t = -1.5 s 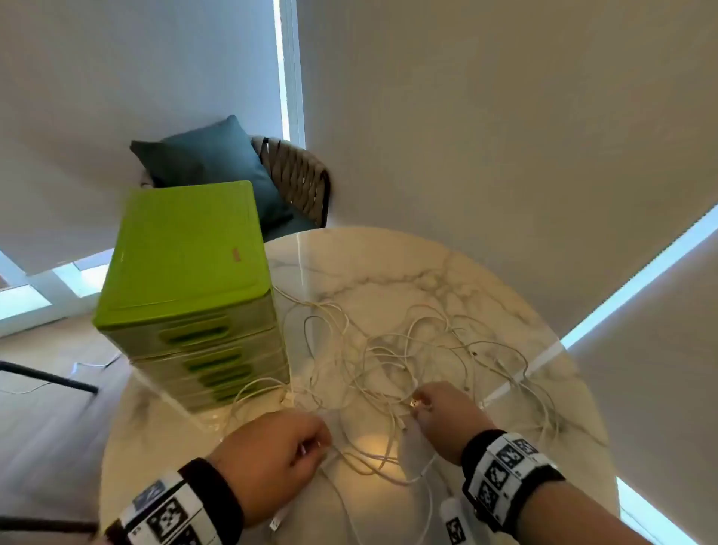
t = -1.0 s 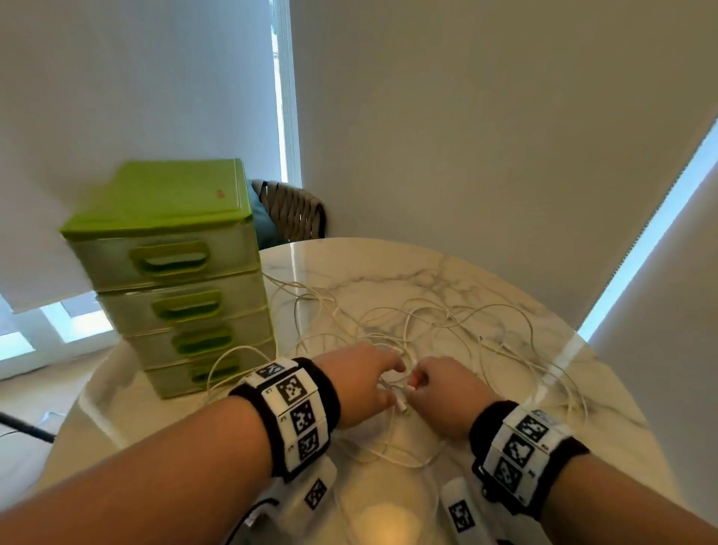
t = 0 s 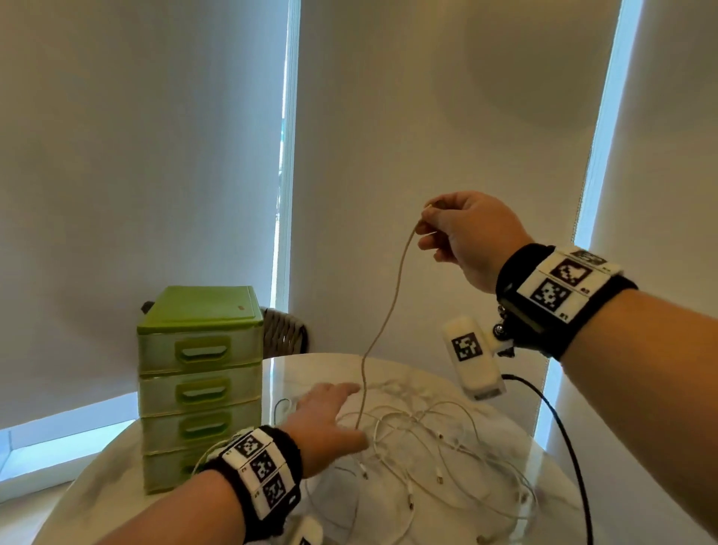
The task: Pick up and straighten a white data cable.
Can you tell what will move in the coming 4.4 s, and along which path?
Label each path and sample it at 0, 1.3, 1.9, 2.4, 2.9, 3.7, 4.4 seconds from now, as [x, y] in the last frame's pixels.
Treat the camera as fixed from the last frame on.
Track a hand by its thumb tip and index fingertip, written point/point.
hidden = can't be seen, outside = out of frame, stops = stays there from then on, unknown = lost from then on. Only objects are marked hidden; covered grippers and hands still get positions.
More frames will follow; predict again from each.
white data cable: [384, 324] [389, 319] [359, 340] [361, 316] [360, 310] [352, 296] [402, 258]
left hand: [375, 444]/[365, 387] [391, 316]/[375, 315] [364, 296]/[373, 317] [349, 277]/[359, 299] [312, 323]/[316, 328] [335, 201]/[349, 210] [323, 250]/[332, 267]
right hand: [423, 219]/[418, 217] [407, 277]/[397, 284] [356, 357]/[351, 350] [371, 342]/[366, 334] [382, 330]/[381, 345] [359, 415]/[353, 418] [485, 315]/[471, 332]

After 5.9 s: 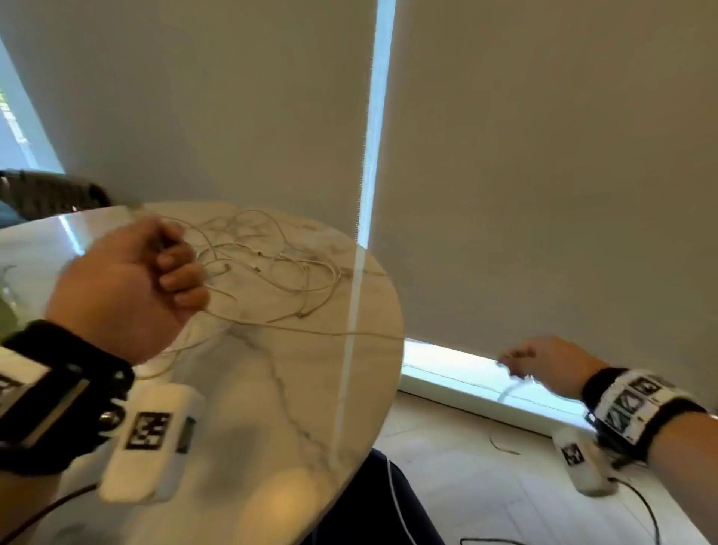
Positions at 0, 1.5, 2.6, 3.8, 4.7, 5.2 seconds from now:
white data cable: [331, 333] [166, 339] [174, 330] [138, 374] [157, 353] [132, 352]
white data cable: hidden [192, 274] [180, 284] [167, 286] [119, 295] [96, 281]
left hand: [182, 224]/[172, 239] [143, 290]/[164, 297] [141, 280]/[165, 277] [131, 271]/[157, 291] [85, 249]/[132, 267] outside
right hand: [505, 365]/[502, 373] [187, 279]/[185, 276] [218, 225]/[211, 213] [144, 301]/[141, 293] [118, 304]/[138, 305] [202, 278]/[207, 287]

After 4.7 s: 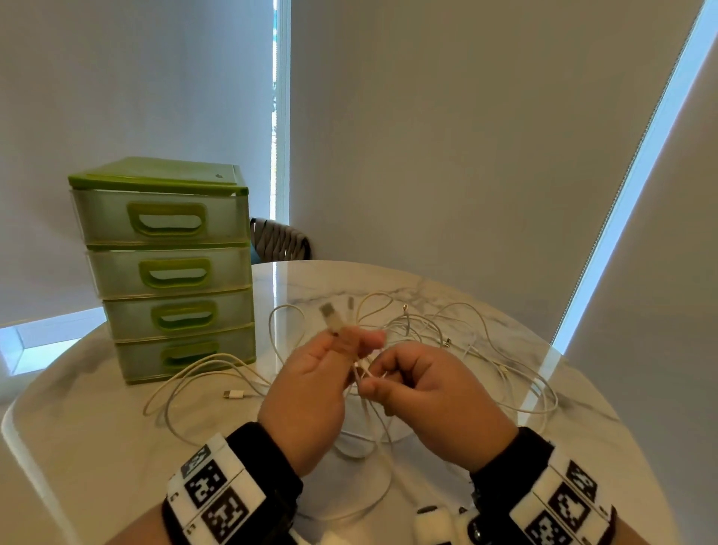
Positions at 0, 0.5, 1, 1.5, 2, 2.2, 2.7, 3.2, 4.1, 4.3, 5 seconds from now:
white data cable: [387, 461] [369, 453] [362, 495] [341, 494] [351, 481] [360, 468] [357, 431] [341, 512] [291, 480] [306, 469] [354, 534]
white data cable: [363, 376] [340, 350] [365, 313] [367, 331] [334, 309] [321, 312] [328, 349] [349, 305] [290, 226] [279, 223] [486, 302]
left hand: [351, 323]/[380, 350] [189, 267]/[219, 293] [352, 343]/[350, 325] [355, 343]/[360, 351] [306, 299]/[327, 312] [293, 290]/[313, 302] [307, 306]/[308, 311] [347, 335]/[342, 327] [218, 246]/[235, 258] [217, 250]/[238, 267] [321, 341]/[312, 318]
right hand: [360, 386]/[373, 390] [411, 364]/[412, 375] [352, 283]/[346, 290] [334, 320]/[331, 307] [306, 405]/[302, 393] [307, 383]/[309, 410] [362, 312]/[349, 334] [359, 259]/[333, 248] [291, 390]/[290, 391] [304, 362]/[292, 373] [646, 216]/[619, 232]

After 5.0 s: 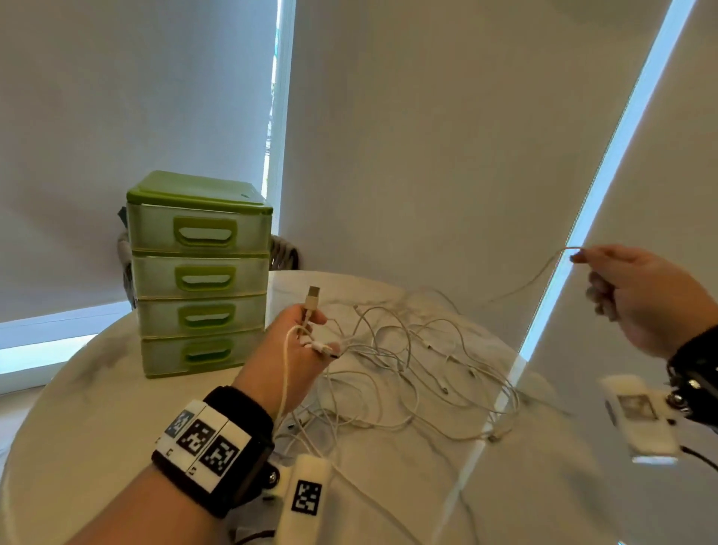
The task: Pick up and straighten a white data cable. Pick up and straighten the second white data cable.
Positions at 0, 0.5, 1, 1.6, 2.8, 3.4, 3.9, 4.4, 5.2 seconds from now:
white data cable: [365, 497] [446, 497] outside [578, 543] [609, 522] [467, 541] [348, 518] [333, 509] [307, 470]
white data cable: [471, 311] [638, 480] outside outside [617, 528] [478, 528] [348, 499] [334, 492] [313, 478]
white data cable: hidden hidden hidden hidden hidden hidden [365, 426] [353, 425] [372, 373]
left hand: [336, 340]/[329, 320] [358, 312]/[377, 326] [558, 367]/[591, 398] [596, 450]/[615, 485] [490, 355]/[488, 394] [421, 329]/[427, 355] [301, 321]/[295, 339] [307, 346]/[298, 351] [378, 408]/[368, 425]
right hand: [591, 250]/[571, 261] outside outside [588, 399]/[537, 416] outside [628, 491]/[645, 514] [376, 409]/[380, 416] [359, 439]/[365, 422] [370, 375]/[363, 369]

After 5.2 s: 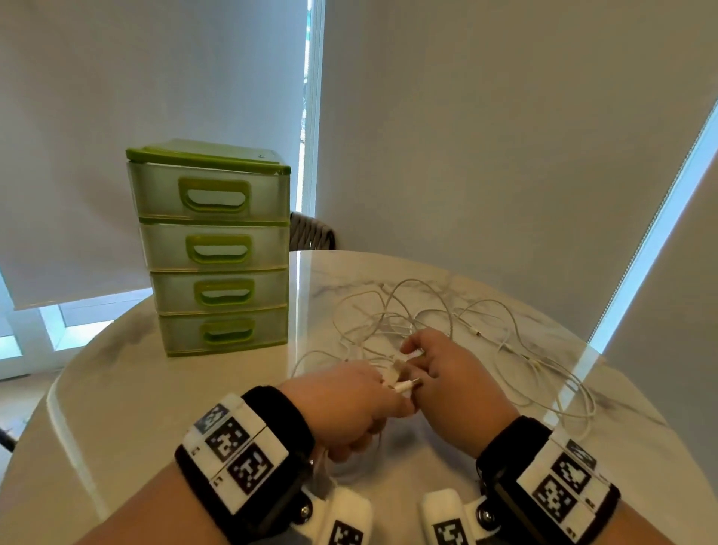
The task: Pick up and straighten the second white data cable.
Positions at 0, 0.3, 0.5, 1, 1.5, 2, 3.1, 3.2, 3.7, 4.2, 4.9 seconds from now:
white data cable: [325, 470] [341, 465] [337, 447] [372, 436] [375, 453] [346, 443] [370, 444] [366, 445] [365, 465] [356, 451] [362, 448]
white data cable: [333, 478] [326, 471] [324, 449] [347, 437] [397, 444] [352, 425] [348, 417] [355, 414] [354, 468] [345, 420] [354, 418]
white data cable: [406, 360] [399, 368] [409, 351] [400, 330] [388, 353] [373, 303] [361, 328] [357, 327] [394, 364] [382, 283] [365, 318]
left hand: [412, 402]/[399, 422] [382, 369]/[377, 383] [363, 342]/[361, 356] [373, 308]/[371, 335] [346, 279]/[366, 306] [253, 236]/[276, 269] [277, 248]/[295, 281] [255, 241]/[269, 274] [398, 340]/[388, 348] [313, 254]/[313, 272] [322, 267]/[342, 273]
right hand: [403, 362]/[396, 355] [412, 369]/[406, 374] [435, 348]/[426, 361] [414, 350]/[408, 356] [383, 383]/[387, 384] [427, 350]/[430, 373] [412, 367]/[409, 375] [415, 364]/[409, 370] [387, 367]/[377, 378] [430, 350]/[420, 355] [408, 363]/[392, 373]

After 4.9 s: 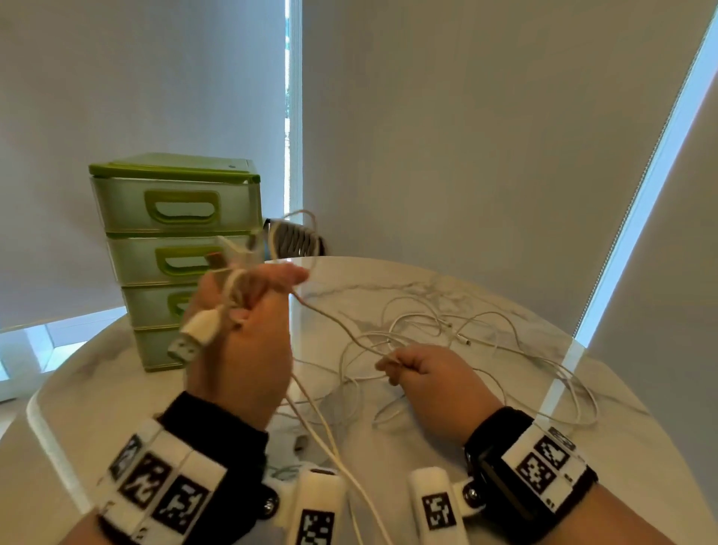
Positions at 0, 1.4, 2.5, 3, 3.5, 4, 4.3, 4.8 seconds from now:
white data cable: [331, 455] [351, 495] outside outside outside outside outside outside
white data cable: [323, 425] [335, 499] outside outside outside outside outside outside
white data cable: [337, 323] [594, 302] outside outside outside outside outside outside
left hand: [287, 273]/[308, 279] [378, 322]/[381, 361] outside/[699, 469] outside [688, 355]/outside [610, 371]/[607, 412] [624, 483]/[614, 532] outside
right hand: [386, 366]/[370, 377] outside outside outside outside outside outside [574, 508]/[568, 523]

